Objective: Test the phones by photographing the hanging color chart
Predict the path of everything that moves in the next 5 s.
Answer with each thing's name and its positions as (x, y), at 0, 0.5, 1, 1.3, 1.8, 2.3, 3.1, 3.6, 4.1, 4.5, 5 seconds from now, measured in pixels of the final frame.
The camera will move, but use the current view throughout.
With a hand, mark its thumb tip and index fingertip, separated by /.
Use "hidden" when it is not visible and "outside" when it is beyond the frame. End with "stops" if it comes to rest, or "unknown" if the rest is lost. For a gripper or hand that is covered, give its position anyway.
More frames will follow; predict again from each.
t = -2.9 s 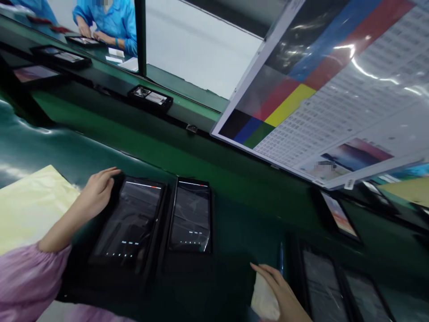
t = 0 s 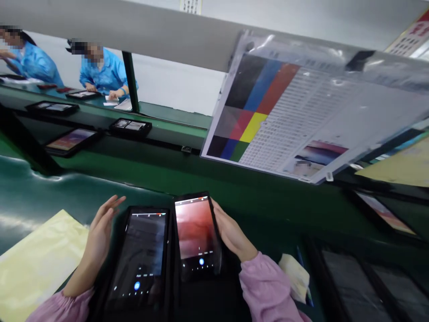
black tablet in tray: (197, 236) (229, 218) (249, 226) (254, 224) (256, 224) (257, 224) (255, 223) (250, 216) (217, 223) (197, 240) (200, 269)
left hand: (114, 205)/(118, 196) (198, 241)/(195, 206) (220, 264)/(208, 195) (218, 263)/(209, 194) (218, 260)/(210, 193) (217, 256)/(209, 195) (198, 254)/(216, 203) (201, 269)/(211, 199) (196, 247)/(196, 211) (185, 233)/(174, 227) (210, 296)/(210, 283)
right hand: (213, 203)/(204, 197) (275, 204)/(259, 191) (332, 251)/(330, 221) (331, 253)/(339, 222) (338, 255)/(334, 222) (339, 249)/(327, 220) (333, 247)/(320, 220) (311, 223)/(297, 196) (247, 205)/(239, 196) (217, 215)/(212, 206) (276, 248)/(286, 240)

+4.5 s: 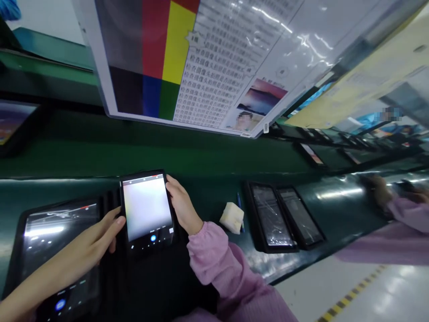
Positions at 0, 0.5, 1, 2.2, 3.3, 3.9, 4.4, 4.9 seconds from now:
black tablet in tray: (148, 213) (154, 238) (154, 238) (154, 238) (154, 238) (154, 238) (162, 232) (186, 148)
white sponge block: (232, 217) (232, 217) (211, 206) (181, 186) (181, 186) (183, 185) (211, 184) (214, 192)
left hand: (123, 215)/(119, 207) (155, 267)/(158, 252) (142, 296)/(165, 275) (136, 295)/(154, 276) (142, 301)/(155, 283) outside/(146, 298) (149, 297)/(155, 287) (180, 176)/(182, 159)
right hand: (164, 183)/(161, 174) (222, 196)/(231, 187) (212, 203)/(216, 195) (185, 188)/(183, 184) (186, 186)/(184, 184) (186, 187)/(186, 183) (213, 190)/(226, 182) (220, 187)/(220, 180)

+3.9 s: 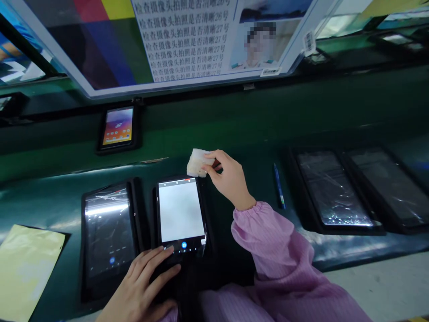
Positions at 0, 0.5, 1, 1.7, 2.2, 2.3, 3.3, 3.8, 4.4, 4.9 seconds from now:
black tablet in tray: (181, 216) (184, 211) (195, 121) (156, 98) stops
black tablet in tray: (109, 237) (109, 237) (109, 237) (110, 234) (149, 223) (153, 223) (148, 229) (138, 142) (153, 126) (156, 123)
white sponge block: (199, 163) (225, 154) (233, 165) (215, 176) stops
left hand: (166, 285)/(178, 266) (179, 266)/(185, 258) (198, 155)/(197, 137) (69, 220)/(84, 206) (140, 235)/(116, 215) (159, 260)/(120, 230) (154, 259)/(125, 231) (109, 243)/(49, 161) (132, 223)/(78, 169) (131, 225)/(79, 172)
right hand: (204, 166)/(203, 161) (229, 162)/(242, 149) (241, 158)/(241, 151) (182, 176)/(178, 168) (153, 180)/(154, 173) (153, 182)/(155, 175) (155, 207)/(150, 206) unknown

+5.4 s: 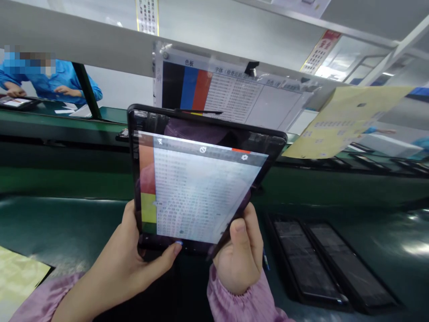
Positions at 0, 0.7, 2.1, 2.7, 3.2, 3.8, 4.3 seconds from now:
black tablet in tray: (198, 183) (195, 183) hidden (148, 262) stops
white sponge block: (209, 224) (209, 224) (209, 224) (200, 231) (174, 209) stops
left hand: (173, 235)/(159, 201) (145, 243)/(156, 193) unknown
right hand: (237, 215)/(237, 190) (238, 213)/(219, 189) (178, 246)/(170, 244) (197, 223)/(202, 221) (174, 210)/(175, 203) (174, 208)/(173, 206) (174, 207)/(172, 206)

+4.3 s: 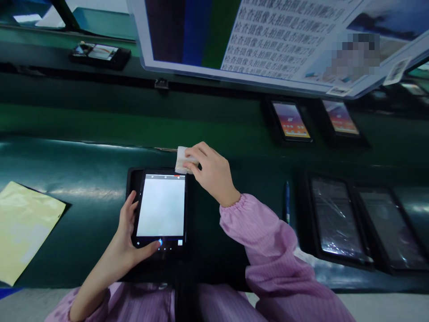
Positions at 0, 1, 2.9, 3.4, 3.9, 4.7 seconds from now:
black tablet in tray: (162, 211) (153, 213) (130, 224) (148, 220) (166, 113) (174, 111)
white sponge block: (186, 160) (243, 191) stops
black tablet with colorful home screen: (291, 121) (291, 121) (291, 123) (246, 154) (216, 176) (149, 206)
left hand: (159, 233)/(133, 192) (156, 245)/(143, 195) (122, 231)/(110, 203) (148, 259)/(116, 220) (162, 135)/(147, 118) (121, 145)/(126, 148)
right hand: (189, 160)/(186, 158) (293, 153)/(291, 157) (309, 174)/(313, 148) unknown

